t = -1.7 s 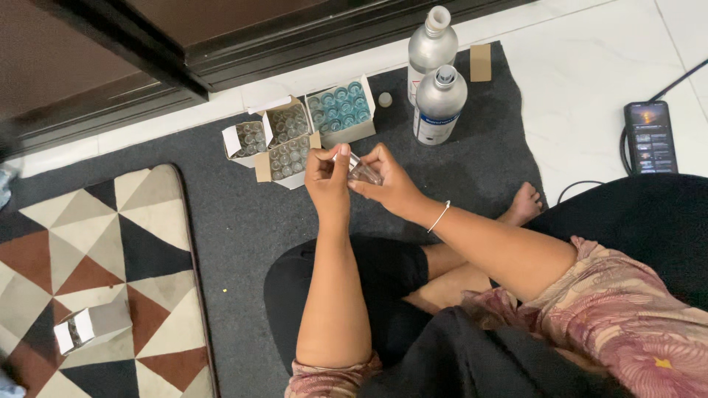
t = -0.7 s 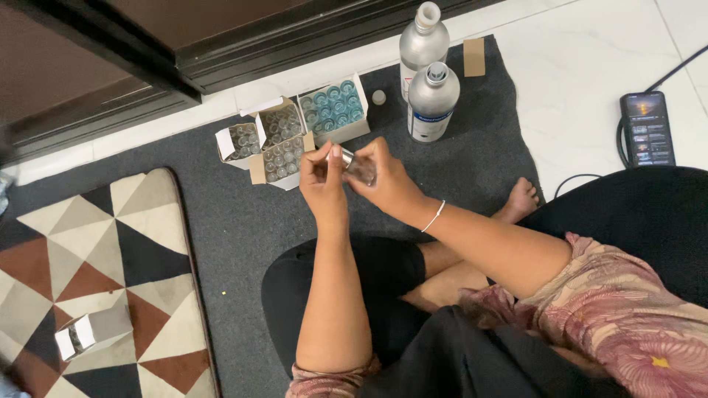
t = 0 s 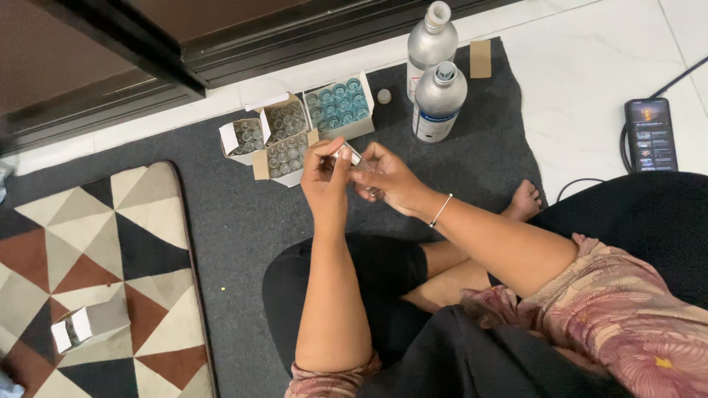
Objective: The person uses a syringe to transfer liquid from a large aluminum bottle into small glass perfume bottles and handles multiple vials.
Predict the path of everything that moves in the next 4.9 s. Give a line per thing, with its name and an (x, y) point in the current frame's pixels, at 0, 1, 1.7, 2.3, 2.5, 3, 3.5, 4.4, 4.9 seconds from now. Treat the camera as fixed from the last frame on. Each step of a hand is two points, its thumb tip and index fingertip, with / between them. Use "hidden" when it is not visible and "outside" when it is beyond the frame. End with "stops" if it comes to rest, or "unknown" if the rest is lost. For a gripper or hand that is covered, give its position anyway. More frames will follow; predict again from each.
small clear glass perfume bottle: (366, 174) (364, 174) (367, 180) (366, 183) (367, 189) (390, 178) (440, 137) (394, 180) (406, 181)
shiny silver perfume cap: (348, 154) (348, 151) (346, 160) (342, 156) (313, 148) (352, 176) (327, 176) hidden hidden
spray pump with dip tube: hidden hidden hidden hidden (346, 171) (368, 161) (326, 169) (375, 162) (388, 160)
left hand: (349, 151)/(341, 140) (338, 153)/(327, 131) (328, 159)/(314, 125) (318, 153)/(310, 128) (301, 155)/(293, 131) (378, 162)/(374, 160) (328, 156)/(339, 165) (360, 159)/(382, 166) (375, 159)/(396, 163)
right hand: (352, 176)/(362, 162) (360, 147)/(355, 178) (363, 161)/(356, 186) (360, 157)/(361, 189) (360, 163)/(348, 191) (380, 165)/(377, 165) (431, 153)/(438, 122) (463, 85)/(452, 61) (431, 74)/(429, 60)

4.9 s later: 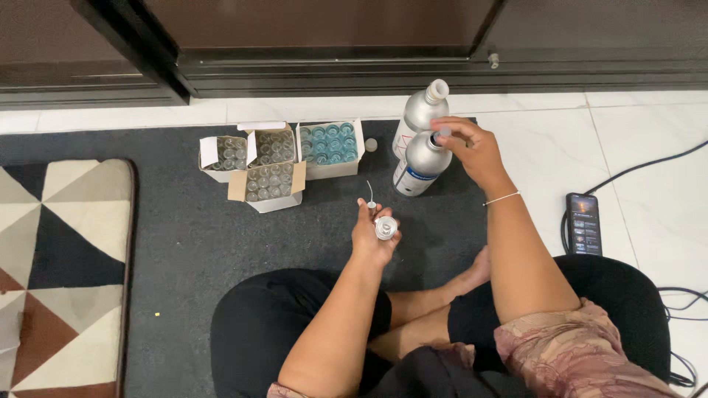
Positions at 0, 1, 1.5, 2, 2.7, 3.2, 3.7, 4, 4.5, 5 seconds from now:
small clear glass perfume bottle: (386, 228) (378, 226) (377, 225) (377, 224) (378, 225) (380, 224) (373, 223) stops
spray pump with dip tube: (372, 205) (376, 200) (373, 200) (373, 199) (373, 199) (376, 197) (372, 200) (366, 200) (361, 195) (360, 195)
plastic syringe with long needle: (441, 135) (447, 126) (446, 129) (450, 128) (452, 127) (462, 130) (490, 117) (556, 120) (551, 189) (521, 183)
left hand: (359, 201)/(379, 209) (366, 192)/(379, 201) (364, 192)/(377, 201) (364, 191)/(377, 201) (364, 191)/(378, 201) (369, 191)/(378, 197) (366, 197)/(371, 193) (359, 196)/(364, 193) (354, 193)/(360, 188) (352, 191)/(359, 186)
right hand: (433, 137)/(432, 125) (461, 118)/(448, 109) (457, 118)/(445, 119) (463, 116)/(449, 113) (474, 119)/(454, 114) (489, 121)/(461, 115) (542, 101)/(487, 97) (636, 125)/(563, 95) (609, 181)/(608, 212) (584, 162)/(550, 161)

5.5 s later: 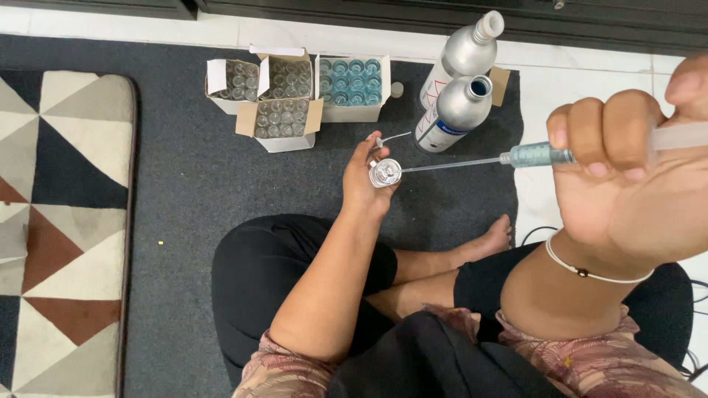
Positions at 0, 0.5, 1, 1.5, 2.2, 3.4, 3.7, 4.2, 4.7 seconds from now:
plastic syringe with long needle: (608, 146) (604, 145) (604, 143) (594, 142) (652, 69) (512, 63) stops
right hand: outside/(676, 109) outside/(673, 111) outside/(681, 94) (693, 121)/(665, 96) outside/(692, 58) (526, 50)/(504, 52) (533, 47)/(517, 40) (535, 46)/(511, 39) (554, 56)/(521, 40)

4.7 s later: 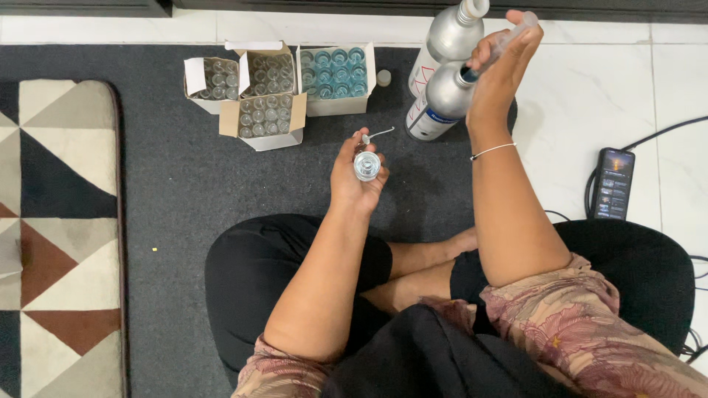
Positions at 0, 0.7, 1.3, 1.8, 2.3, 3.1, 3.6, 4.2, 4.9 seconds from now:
plastic syringe with long needle: (497, 51) (651, 86) (558, 135) (524, 149) (515, 153) (503, 51) (494, 49) (497, 49) (500, 47)
right hand: (540, 36)/(506, 20) (694, 90)/(675, 114) (697, 146)/(593, 102) (625, 131)/(560, 97) (603, 136)/(579, 118) (527, 40)/(516, 32) (517, 29)/(512, 9) (526, 23)/(509, 32) (540, 27)/(511, 38)

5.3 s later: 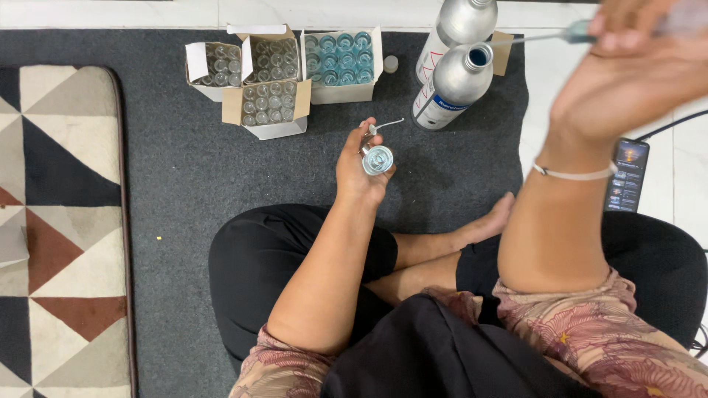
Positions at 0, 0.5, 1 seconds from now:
plastic syringe with long needle: (636, 24) (618, 131) (581, 123)
right hand: outside/(656, 33) outside/(692, 67) outside/(652, 17)

